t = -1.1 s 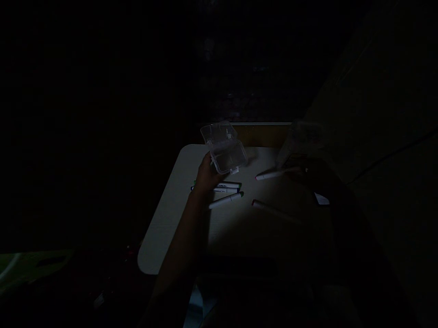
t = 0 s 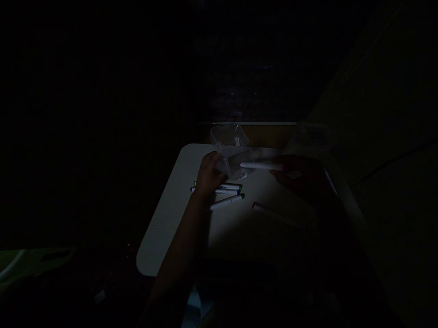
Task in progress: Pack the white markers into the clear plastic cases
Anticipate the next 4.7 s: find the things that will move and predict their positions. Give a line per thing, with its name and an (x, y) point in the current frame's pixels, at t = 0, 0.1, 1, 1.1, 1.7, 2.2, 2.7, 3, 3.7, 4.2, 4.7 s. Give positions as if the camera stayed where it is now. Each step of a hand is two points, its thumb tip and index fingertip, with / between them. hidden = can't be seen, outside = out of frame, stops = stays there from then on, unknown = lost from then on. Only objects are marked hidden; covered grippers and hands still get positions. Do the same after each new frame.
white marker with pink ends: (270, 167) (267, 168) (241, 164) stops
white marker with red ends: (277, 215) (277, 215) (273, 214) (272, 221) (270, 213) (278, 195) (279, 176) (270, 180) (253, 174) (237, 168) (236, 167)
right hand: (275, 171)/(270, 163) (274, 173)/(270, 165) (257, 204)/(255, 194) (255, 203)/(252, 196) (257, 210)/(252, 209) (292, 189)/(284, 180) (307, 190)/(304, 176) (293, 185)/(289, 174) (275, 183)/(268, 177) (275, 184)/(266, 183) (251, 197)/(245, 194)

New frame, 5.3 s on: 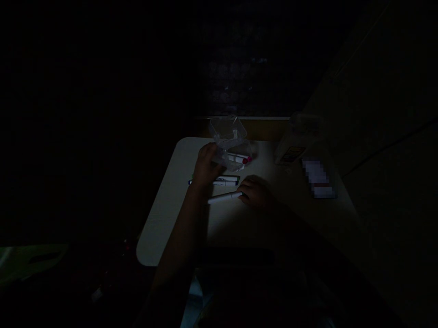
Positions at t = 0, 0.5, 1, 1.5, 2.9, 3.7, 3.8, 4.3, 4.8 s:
white marker with dark green ends: (227, 197) (243, 190) (270, 190) (277, 169) (230, 162) stops
white marker with light green ends: (218, 178) (218, 178) (218, 178) (218, 178) (218, 178) (218, 178) (218, 178) (240, 177) (266, 177)
right hand: (239, 196)/(237, 195) (266, 188)/(261, 184) (283, 183)/(278, 177) (299, 176)/(299, 168) (263, 180)/(255, 177) (237, 182)/(234, 178) (236, 182)/(234, 178) (262, 179)/(258, 174) (281, 173)/(278, 167)

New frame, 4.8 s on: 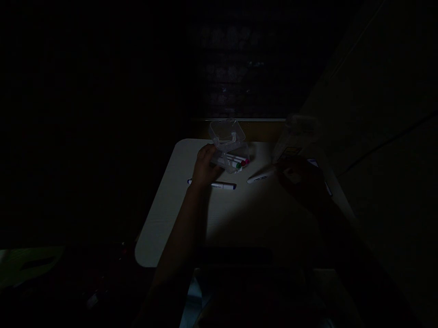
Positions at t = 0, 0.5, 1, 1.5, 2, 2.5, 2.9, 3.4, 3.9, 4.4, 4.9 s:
white marker with pink ends: (237, 158) (237, 157) (236, 157) (236, 158) (237, 158) (237, 158) (238, 159) (237, 159) (241, 162) stops
white marker with light green ends: (263, 176) (262, 168) (243, 172) (224, 165) stops
white marker with blue ends: (212, 184) (212, 184) (212, 184) (212, 184) (213, 184) (222, 187) (251, 184) (268, 167) (254, 160) (248, 159) (238, 157)
right hand: (278, 172)/(275, 166) (287, 176)/(285, 168) (257, 182)/(254, 177) (253, 183)/(248, 180) (233, 190)/(231, 185) (238, 190)/(237, 189) (264, 181)/(260, 176) (290, 171)/(287, 162) (272, 167)/(267, 162) (262, 168)/(255, 163) (262, 170)/(255, 164)

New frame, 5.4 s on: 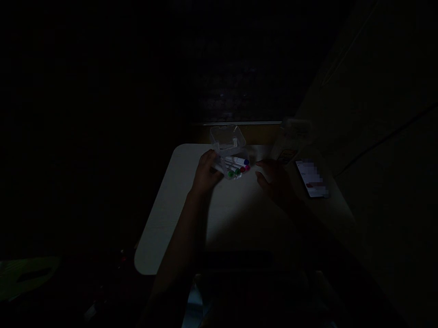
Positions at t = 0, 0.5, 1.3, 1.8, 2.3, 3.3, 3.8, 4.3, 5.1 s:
clear plastic case with hinged lid: (231, 160) (243, 165) (244, 160) (243, 162) (243, 161) stops
white marker with pink ends: (244, 168) (257, 174) (257, 169) hidden hidden hidden hidden hidden hidden
white marker with red ends: (239, 169) (249, 175) (249, 169) hidden hidden hidden hidden hidden hidden
white marker with dark green ends: (231, 169) (242, 176) (241, 169) hidden hidden hidden hidden hidden hidden
white marker with light green ends: (224, 170) (234, 177) (232, 170) hidden hidden hidden hidden hidden hidden
white marker with blue ends: (238, 161) (255, 166) (255, 162) hidden hidden hidden hidden hidden hidden
left hand: (226, 171)/(219, 152) (237, 180)/(232, 158) (242, 182)/(236, 157) (241, 182)/(239, 164) stops
right hand: (258, 174)/(254, 165) (263, 162)/(258, 149) (262, 153)/(260, 134) (257, 164)/(260, 135) (246, 177)/(243, 156) (242, 163)/(244, 146) (243, 162)/(244, 145) (243, 165)/(242, 147) (247, 158)/(240, 146)

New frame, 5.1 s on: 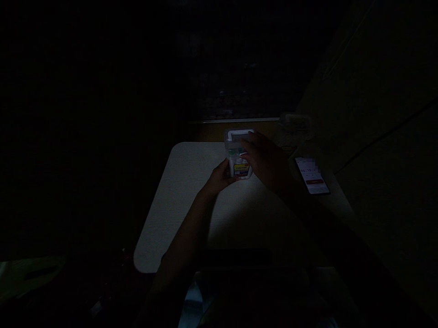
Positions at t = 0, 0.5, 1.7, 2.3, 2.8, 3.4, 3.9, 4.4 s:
clear plastic case with hinged lid: (240, 155) (240, 155) (240, 154) (240, 154) (240, 152) (206, 143) stops
clear plastic case with removable lid: (291, 138) (291, 138) (291, 138) (291, 138) (291, 138) (287, 141) (280, 144) (253, 162)
clear lid with white handle: (296, 123) (296, 123) (296, 123) (296, 123) (296, 123) (296, 124) (288, 129) (257, 147)
left hand: (241, 179)/(237, 160) (242, 179)/(236, 159) (242, 179)/(237, 159) (242, 178)/(236, 158) (240, 177)/(234, 157) (215, 168)/(209, 154) (218, 170)/(216, 165) (246, 186)/(237, 155)
right hand: (244, 155)/(237, 142) (244, 153)/(238, 142) (244, 154)/(242, 154) (244, 153)/(243, 154) (267, 144)/(264, 131) (282, 136)/(300, 119) (270, 140)/(287, 124) (253, 163)/(260, 143)

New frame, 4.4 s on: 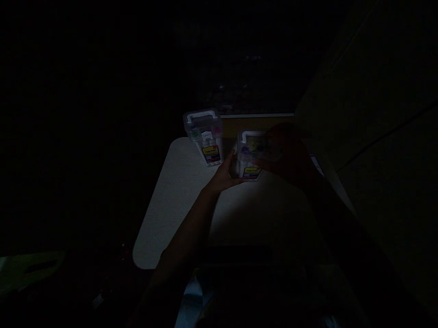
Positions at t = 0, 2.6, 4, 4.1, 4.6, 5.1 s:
clear plastic case with removable lid: (254, 159) (236, 150) (237, 170) (236, 171) (232, 173) (223, 174)
clear lid with white handle: (259, 143) (287, 151) stops
bunch of white markers with assorted caps: (253, 159) (238, 147) (242, 170) (241, 170) (243, 173) (249, 173)
left hand: (247, 183)/(238, 152) (233, 168)/(223, 151) (223, 176)/(228, 158) (222, 176)/(227, 159) (222, 185)/(227, 165) (220, 186)/(220, 162)
right hand: (254, 160)/(262, 139) (274, 157)/(272, 157) (255, 184)/(253, 163) (256, 184)/(255, 167) (256, 182)/(251, 164) (262, 183)/(257, 164)

